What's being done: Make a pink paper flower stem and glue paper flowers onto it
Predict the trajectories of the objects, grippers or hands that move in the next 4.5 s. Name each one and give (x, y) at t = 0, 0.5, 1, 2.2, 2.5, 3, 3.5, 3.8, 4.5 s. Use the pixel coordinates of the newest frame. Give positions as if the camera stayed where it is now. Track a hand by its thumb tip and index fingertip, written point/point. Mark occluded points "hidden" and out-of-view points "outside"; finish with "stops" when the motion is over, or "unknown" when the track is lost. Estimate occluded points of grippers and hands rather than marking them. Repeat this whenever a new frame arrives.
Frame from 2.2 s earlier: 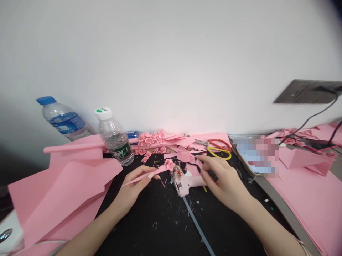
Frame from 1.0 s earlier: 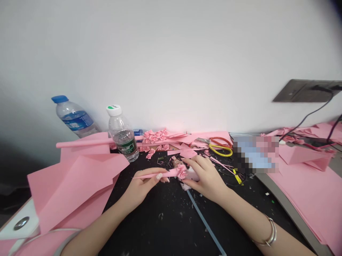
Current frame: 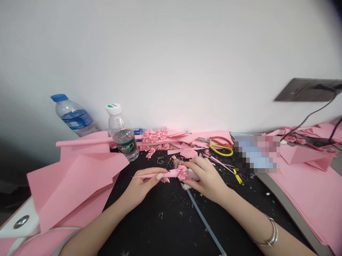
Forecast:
pink paper stem with flowers: (163, 175) (164, 176) (164, 176) (164, 176) (163, 176) (164, 176) (164, 176) (163, 176) (155, 167)
left hand: (162, 174)/(168, 173) (163, 175)/(169, 175) (163, 175)/(168, 177) (163, 175)/(168, 175) (163, 175)/(168, 175) (164, 175)/(169, 177) (163, 175)/(168, 177) (163, 175)/(168, 177) (153, 165)/(158, 165)
right hand: (184, 178)/(181, 163) (185, 179)/(180, 166) (184, 182)/(180, 168) (184, 181)/(180, 165) (184, 180)/(180, 167) (183, 181)/(180, 169) (183, 181)/(179, 169) (184, 181)/(179, 169) (199, 178)/(189, 164)

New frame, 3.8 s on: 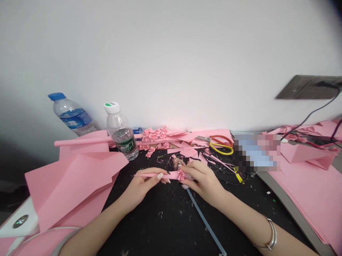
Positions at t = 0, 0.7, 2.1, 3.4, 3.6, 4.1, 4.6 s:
pink paper stem with flowers: (163, 176) (154, 166) (156, 159) (156, 163) (156, 163) (159, 165) (162, 170)
pink hot glue gun: (185, 175) (186, 175) (193, 165) (190, 171) (190, 171) (191, 171) (188, 176)
left hand: (163, 174)/(168, 176) (153, 164)/(157, 164) (156, 165)/(159, 159) (156, 165)/(161, 172) (156, 165)/(160, 172) (159, 167)/(161, 176) (164, 172)/(165, 181)
right hand: (183, 180)/(179, 168) (199, 177)/(188, 163) (192, 168)/(190, 162) (188, 175)/(188, 172) (188, 175)/(188, 171) (188, 175)/(189, 173) (186, 179)/(187, 174)

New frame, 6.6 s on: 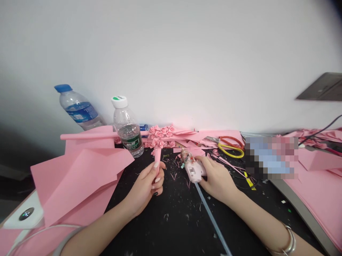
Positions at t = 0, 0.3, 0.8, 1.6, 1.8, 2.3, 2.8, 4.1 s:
pink paper stem with flowers: (157, 159) (151, 156) (145, 156) (144, 156) (149, 159) (166, 170) (165, 171) (171, 180)
small pink paper flower: (156, 151) (156, 151) (156, 151) (155, 153) (162, 152) (180, 169) (181, 170) (178, 173)
left hand: (160, 163)/(166, 168) (153, 161)/(161, 162) (147, 161)/(154, 161) (148, 161)/(155, 160) (155, 163)/(159, 161) (174, 175)/(171, 177) (172, 174)/(171, 177) (179, 184)/(178, 183)

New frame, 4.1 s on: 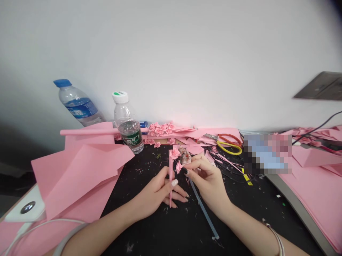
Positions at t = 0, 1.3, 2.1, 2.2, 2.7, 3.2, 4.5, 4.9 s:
pink paper stem with flowers: (171, 175) (173, 180) (171, 178) (171, 178) (173, 181) stops
left hand: (179, 178)/(178, 178) (183, 189)/(182, 173) (182, 187)/(181, 173) (182, 187)/(182, 173) (183, 190)/(184, 183) (182, 189)/(184, 178) (183, 190)/(182, 188) (184, 191)/(185, 179)
right hand: (187, 169)/(185, 170) (184, 172)/(186, 180) (183, 171)/(184, 177) (183, 171)/(186, 177) (183, 172)/(186, 183) (182, 173)/(185, 179) (184, 171)/(187, 181) (182, 175)/(186, 183)

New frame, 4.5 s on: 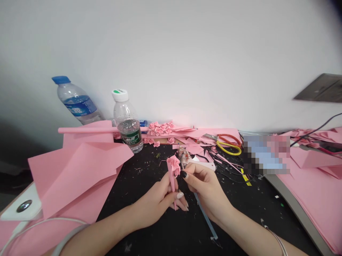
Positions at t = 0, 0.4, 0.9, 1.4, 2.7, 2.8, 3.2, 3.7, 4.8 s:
pink paper stem with flowers: (173, 181) (173, 182) (174, 183) (173, 179) (176, 176) (176, 176) (175, 177) (161, 159) (156, 154)
small pink paper flower: (177, 171) (176, 173) (176, 173) (175, 163) (180, 166) (180, 166) (180, 167) (167, 183) (164, 181)
left hand: (182, 190)/(182, 188) (183, 191)/(184, 179) (184, 194)/(185, 189) (180, 182)/(184, 183) (176, 185)/(182, 172) (175, 185)/(182, 172) (175, 185)/(182, 173) (162, 163)/(168, 158) (159, 159)/(160, 166)
right hand: (183, 171)/(187, 181) (182, 175)/(186, 183) (182, 178)/(186, 189) (189, 171)/(184, 170) (187, 172)/(182, 173) (187, 171)/(182, 173) (187, 171)/(182, 172) (202, 158)/(197, 156) (170, 185)/(167, 184)

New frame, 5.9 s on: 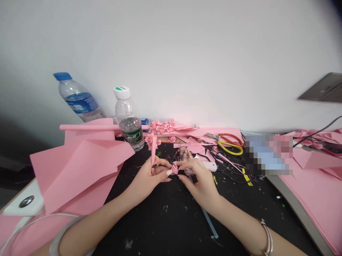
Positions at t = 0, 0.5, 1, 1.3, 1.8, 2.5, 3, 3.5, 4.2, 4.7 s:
pink hot glue gun: (189, 161) (190, 162) (194, 162) (211, 156) (200, 168) (201, 168) (200, 169) (204, 164) (202, 168) (204, 171)
right hand: (182, 173)/(180, 171) (198, 165)/(193, 155) (201, 168)/(197, 156) (205, 164)/(202, 158) (199, 178)/(198, 176) (199, 178)/(196, 176) (199, 178)/(196, 176) (202, 173)/(200, 171) (200, 177)/(197, 175) (203, 181)/(208, 183)

